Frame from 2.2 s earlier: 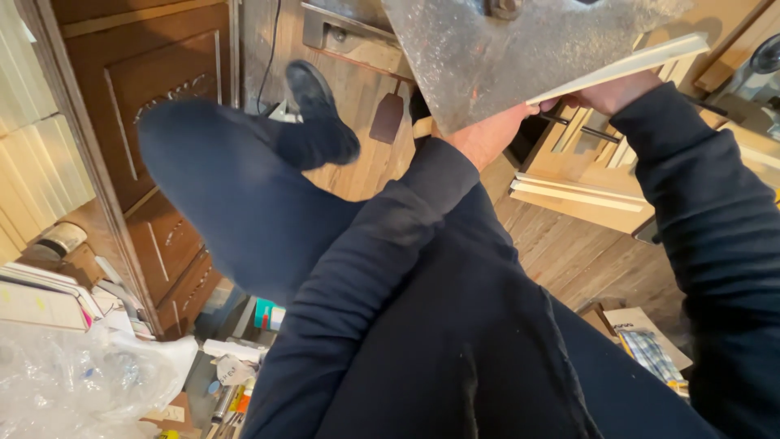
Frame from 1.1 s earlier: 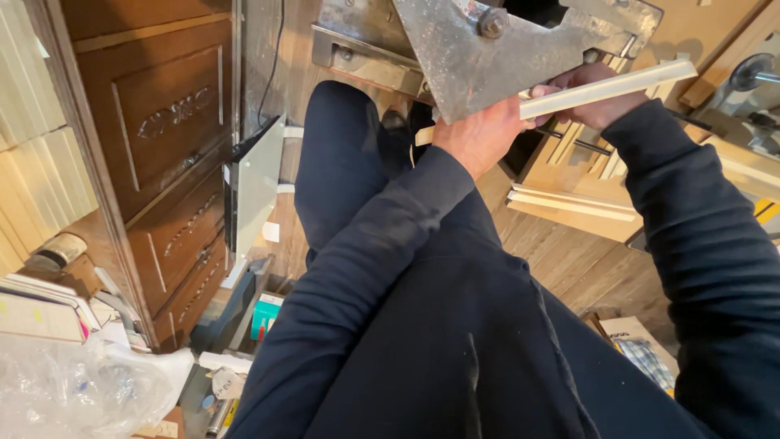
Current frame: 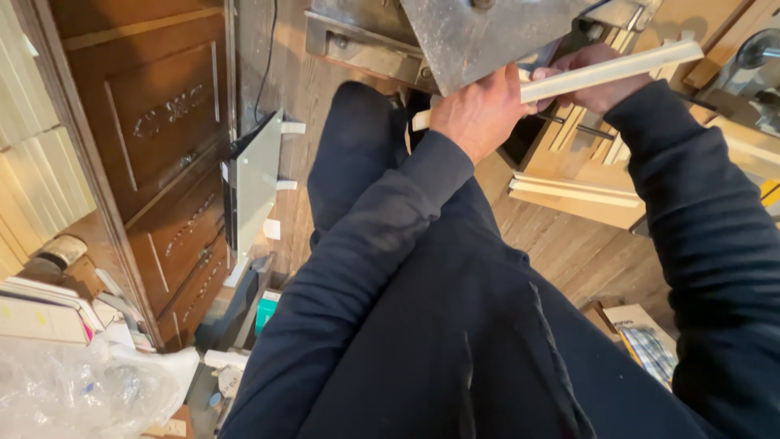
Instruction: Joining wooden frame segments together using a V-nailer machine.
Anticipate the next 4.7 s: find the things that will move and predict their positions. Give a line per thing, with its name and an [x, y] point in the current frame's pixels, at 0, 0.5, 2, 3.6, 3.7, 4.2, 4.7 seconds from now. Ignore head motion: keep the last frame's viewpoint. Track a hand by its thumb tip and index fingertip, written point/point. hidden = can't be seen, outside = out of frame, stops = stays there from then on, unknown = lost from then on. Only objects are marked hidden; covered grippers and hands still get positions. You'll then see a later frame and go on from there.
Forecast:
short mitred wooden strip: [558, 84] [556, 89] [305, 163] outside outside [213, 44] [321, 171]
long thin wooden strip: [750, 150] [746, 160] [430, 184] [415, 28] [412, 37] [375, 67] [375, 67]
left hand: [533, 110]/[506, 77] [531, 111]/[500, 81] [272, 216]/[267, 202] outside outside [227, 132]/[234, 130] [255, 191]/[249, 172]
right hand: [535, 83]/[542, 93] [537, 81]/[537, 93] [443, 177]/[449, 189] [575, 46]/[574, 50] [579, 46]/[574, 46] [392, 178]/[387, 169] [349, 174]/[348, 166]

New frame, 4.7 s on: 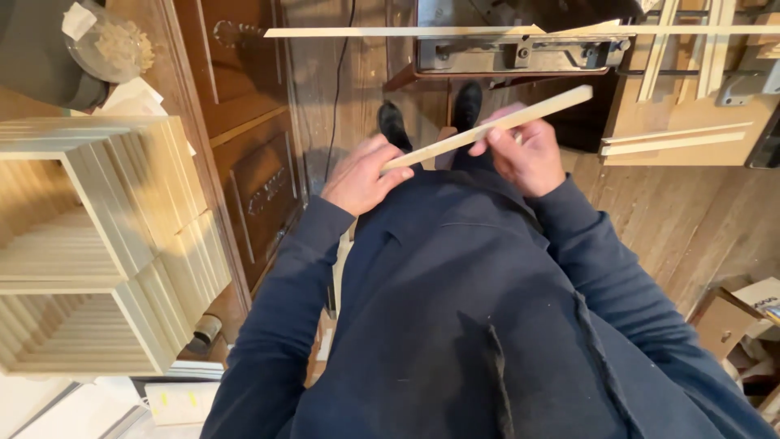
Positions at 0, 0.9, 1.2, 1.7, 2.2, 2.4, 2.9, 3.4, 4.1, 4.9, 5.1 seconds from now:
short mitred wooden strip: [469, 135] [388, 23] [390, 24] [389, 23] [300, 123] [306, 111] [321, 78] [329, 60] [326, 57] [320, 57] [321, 78]
long thin wooden strip: [512, 30] [518, 22] [535, 23] [549, 26] [556, 32] [553, 32] [451, 24] [449, 25] [445, 20] [466, 19] [480, 18]
left hand: [409, 174]/[399, 161] [359, 30]/[359, 20] [352, 32]/[354, 32] [366, 29]/[363, 29] [266, 75]/[283, 68] [352, 93]/[372, 105] [291, 54]/[278, 32] [310, 37]/[307, 44] [304, 35]/[310, 47] [300, 34]/[301, 46] [296, 45]/[293, 39]
right hand: [498, 127]/[494, 122] [498, 98]/[496, 93] [475, 63]/[479, 20] [472, 30]/[458, 26] [464, 34]/[454, 28] [455, 36]/[443, 31] [446, 38]/[437, 34] [434, 36]/[427, 35] [436, 35]/[425, 30] [444, 41]/[447, 20] [447, 42]/[453, 22]

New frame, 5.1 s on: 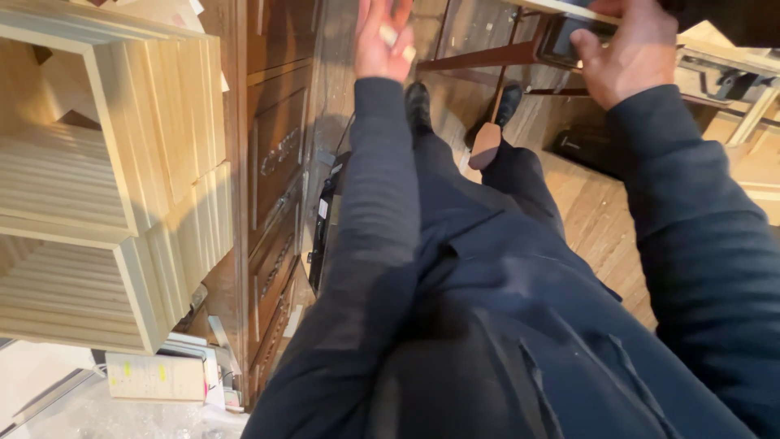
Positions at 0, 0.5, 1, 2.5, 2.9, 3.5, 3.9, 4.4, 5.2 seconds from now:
short mitred wooden strip: [395, 41] [458, 163] outside outside outside outside outside outside [528, 16]
long thin wooden strip: [597, 16] [699, 43] [718, 34] [667, 22] [672, 22] [653, 24] [654, 28] [650, 41] [629, 53]
left hand: outside [457, 171]/[466, 167] outside outside outside/[585, 1] [577, 8]/outside [579, 8]/[585, 3] [588, 17]/[596, 10] [606, 34]/[613, 31]
right hand: [580, 35]/[599, 14] [589, 34]/[611, 6] [613, 30]/[632, 6] [599, 53]/outside [604, 50]/outside [615, 93]/[640, 55] [685, 125]/[682, 133] outside outside

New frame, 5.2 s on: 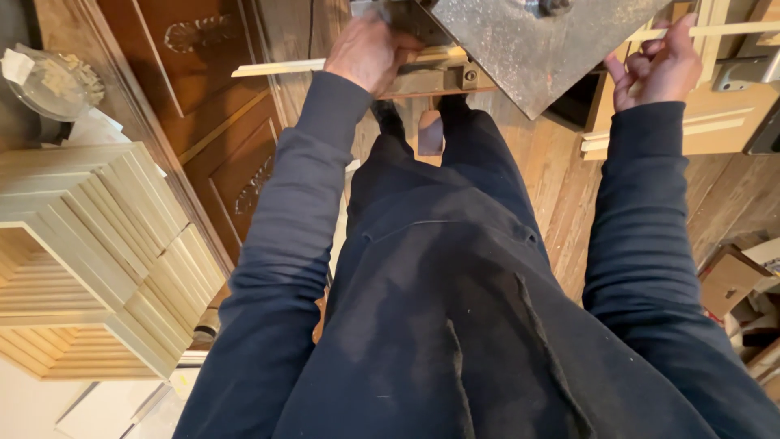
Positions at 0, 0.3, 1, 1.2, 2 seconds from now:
long thin wooden strip: [453, 52] [448, 53] [438, 64] [441, 66] [655, 43]
left hand: [404, 52]/[413, 45] [411, 47]/[421, 42] [415, 57]/[422, 49] [418, 59]/[423, 49] [409, 55]/[418, 48]
right hand: [696, 16]/[662, 34] [700, 14]/[663, 29] [558, 149]/[556, 154] [558, 161]/[543, 163] [563, 54]/[558, 38]

